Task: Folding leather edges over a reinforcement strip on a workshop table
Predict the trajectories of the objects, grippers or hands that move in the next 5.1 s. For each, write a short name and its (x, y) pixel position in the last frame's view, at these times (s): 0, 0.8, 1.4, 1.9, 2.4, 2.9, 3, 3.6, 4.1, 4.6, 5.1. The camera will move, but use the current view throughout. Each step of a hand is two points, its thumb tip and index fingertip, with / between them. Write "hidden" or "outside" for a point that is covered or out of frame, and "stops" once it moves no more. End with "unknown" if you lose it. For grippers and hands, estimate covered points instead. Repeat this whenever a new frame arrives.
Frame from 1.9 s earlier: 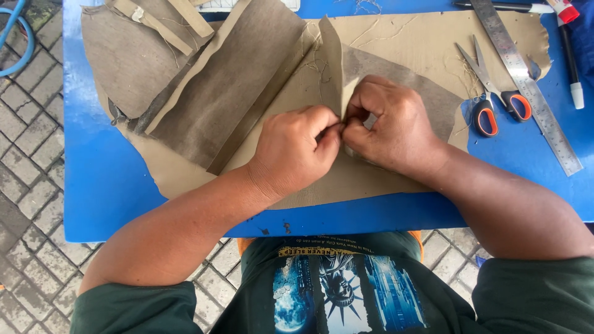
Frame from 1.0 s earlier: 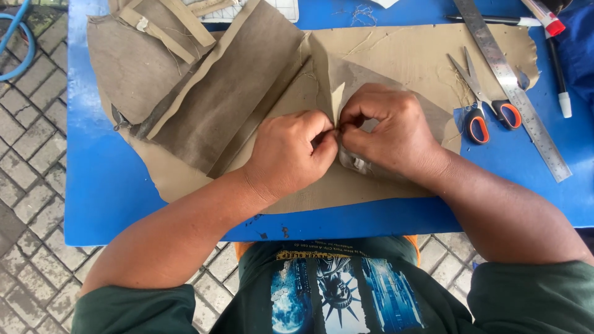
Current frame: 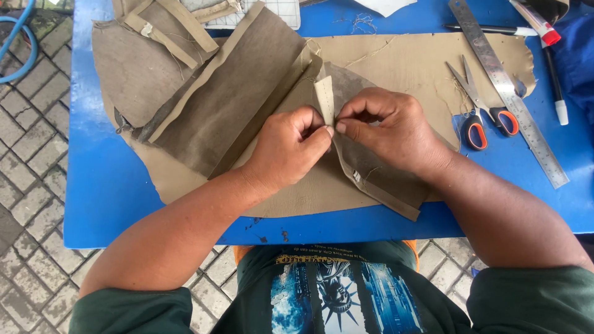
left hand: (327, 129)/(325, 142) (328, 128)/(326, 139) (325, 124)/(328, 133) (324, 124)/(325, 133) (336, 125)/(326, 140) (328, 117)/(319, 144) (328, 121)/(313, 145) (325, 120)/(310, 144) (322, 118)/(306, 143) (317, 116)/(304, 139) (331, 128)/(332, 130)
right hand: (336, 125)/(341, 119) (339, 127)/(341, 121) (364, 100)/(366, 97) (348, 119)/(339, 115) (333, 122)/(334, 104) (334, 128)/(339, 121) (337, 129)/(343, 125) (334, 134)/(341, 124) (390, 120)/(386, 114) (357, 112)/(359, 107) (346, 125)/(341, 117)

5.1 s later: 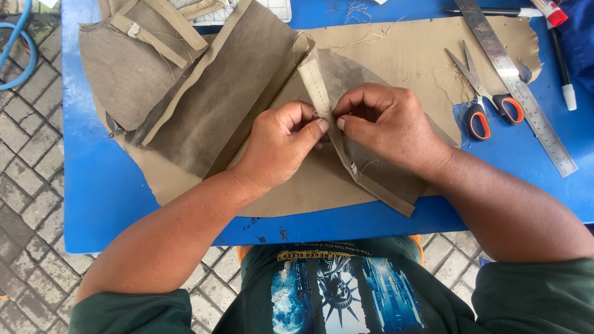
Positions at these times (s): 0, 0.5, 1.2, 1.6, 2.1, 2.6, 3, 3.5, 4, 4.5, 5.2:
tan leather panel with a folded, stitched edge: (369, 130) (374, 131) (374, 132) (372, 128) (372, 121) (370, 119) (371, 115) (370, 113) (366, 113) (366, 112) (371, 116)
left hand: (326, 123)/(327, 126) (328, 134)/(326, 135) (341, 129)/(341, 132) (333, 121)/(330, 126) (328, 118)/(328, 132) (331, 117)/(326, 136) (328, 118)/(325, 134) (328, 123)/(322, 137) (323, 118)/(322, 131) (321, 117)/(324, 125) (326, 123)/(325, 128)
right hand: (342, 120)/(336, 112) (340, 127)/(342, 126) (356, 124)/(351, 125) (340, 117)/(339, 112) (348, 111)/(345, 112) (357, 106)/(350, 108) (342, 114)/(341, 112) (340, 113)/(338, 115) (365, 103)/(361, 100) (376, 100)/(370, 101) (335, 123)/(341, 101)

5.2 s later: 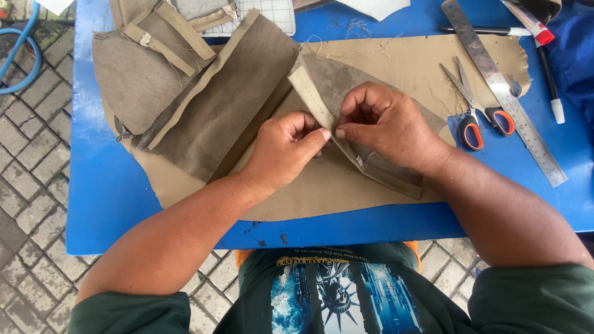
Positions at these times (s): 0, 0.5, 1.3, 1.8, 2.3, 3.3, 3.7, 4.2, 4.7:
tan leather panel with a folded, stitched edge: (369, 126) (368, 124) (375, 119) (371, 140) (369, 137) (374, 132) (373, 136) (372, 134) (376, 131)
left hand: (327, 132)/(326, 138) (325, 134)/(322, 144) (328, 143)/(323, 150) (340, 139)/(339, 140) (323, 129)/(328, 131) (330, 134)/(326, 141) (332, 134)/(335, 139) (328, 132)/(332, 127) (336, 131)/(327, 144)
right hand: (335, 132)/(341, 112) (342, 130)/(339, 126) (340, 131)/(343, 134) (345, 134)/(339, 133) (342, 133)/(336, 128) (338, 133)/(339, 128) (351, 135)/(344, 136) (337, 133)/(338, 123) (339, 135)/(342, 132)

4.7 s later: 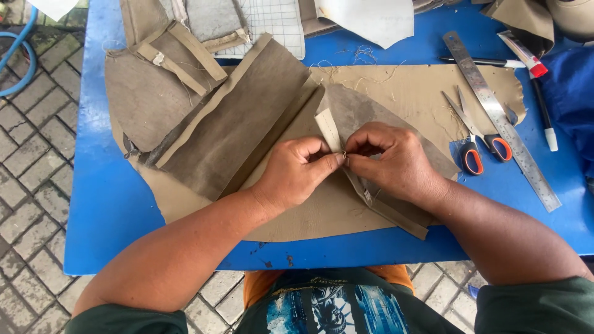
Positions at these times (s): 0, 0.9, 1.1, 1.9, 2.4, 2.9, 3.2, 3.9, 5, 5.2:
tan leather panel with a folded, stitched edge: (382, 154) (368, 154) (370, 151) (369, 149) (371, 141) (368, 139) stops
left hand: (344, 153)/(335, 166) (337, 156)/(328, 174) (335, 158)/(319, 176) (342, 156)/(342, 176) (343, 163)/(329, 188) (337, 156)/(320, 180) (334, 154)/(320, 179) (338, 156)/(315, 181) stops
right hand: (346, 156)/(348, 153) (356, 154)/(359, 147) (354, 161)/(350, 157) (361, 155)/(361, 155) (361, 153)/(362, 155) (349, 155)/(351, 154) (371, 135)/(373, 133) (377, 146)/(369, 135) (356, 140)/(357, 150) (365, 144)/(364, 148)

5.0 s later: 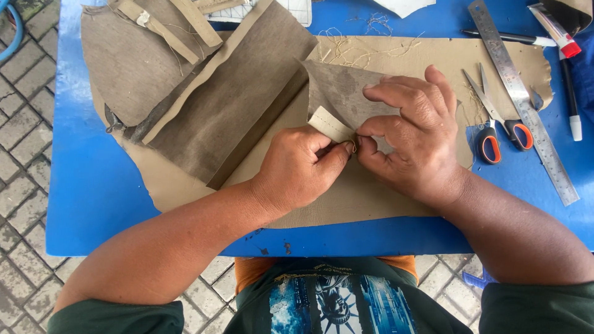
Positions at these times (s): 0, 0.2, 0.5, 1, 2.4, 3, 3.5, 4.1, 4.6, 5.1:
tan leather panel with a folded, stitched edge: (379, 116) (377, 118) (380, 117) (376, 117) (377, 115) (370, 105) (369, 127) (373, 111) (369, 108) (427, 39)
left hand: (348, 146)/(316, 166) (348, 143)/(316, 165) (349, 144)/(320, 166) (347, 143)/(317, 165) (349, 141)/(321, 167) (336, 129)/(307, 153) (338, 125)/(313, 147) (330, 116)/(304, 148) (324, 101)/(301, 130) (326, 85)/(342, 84)
right hand: (367, 122)/(368, 133) (376, 127)/(376, 131) (363, 136)/(363, 135) (389, 128)/(379, 127) (392, 121)/(388, 123) (342, 151)/(358, 125) (369, 140)/(366, 113) (387, 110)/(387, 117) (377, 131)/(401, 64) (466, 22)/(532, 55)

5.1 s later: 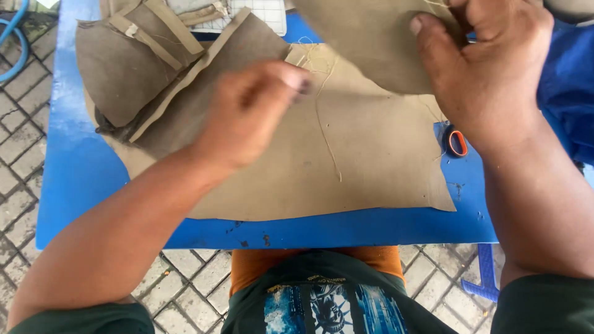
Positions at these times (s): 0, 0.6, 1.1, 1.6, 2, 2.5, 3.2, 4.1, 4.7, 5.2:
tan leather panel with a folded, stitched edge: (390, 39) (345, 102) (348, 105) (347, 108) (346, 112) (360, 114) (345, 115) (357, 121) (360, 132) (354, 120)
left hand: (293, 78)/(311, 79) (298, 83)/(337, 92) (319, 93)/(322, 119) (325, 112)/(329, 125) (332, 130)/(332, 132) (333, 133)/(326, 147) (333, 132)/(329, 147) (339, 151)/(321, 161) (346, 141)/(345, 155) (340, 153)/(329, 157)
right hand: (424, 23)/(480, 49) (351, 95)/(348, 69) (346, 92)/(339, 93) (412, 34)/(360, 61) (350, 106)/(350, 90) (344, 120)/(349, 116) (358, 113)/(356, 113) (353, 136)/(348, 142) (357, 127)/(359, 133) (344, 136)/(349, 141)

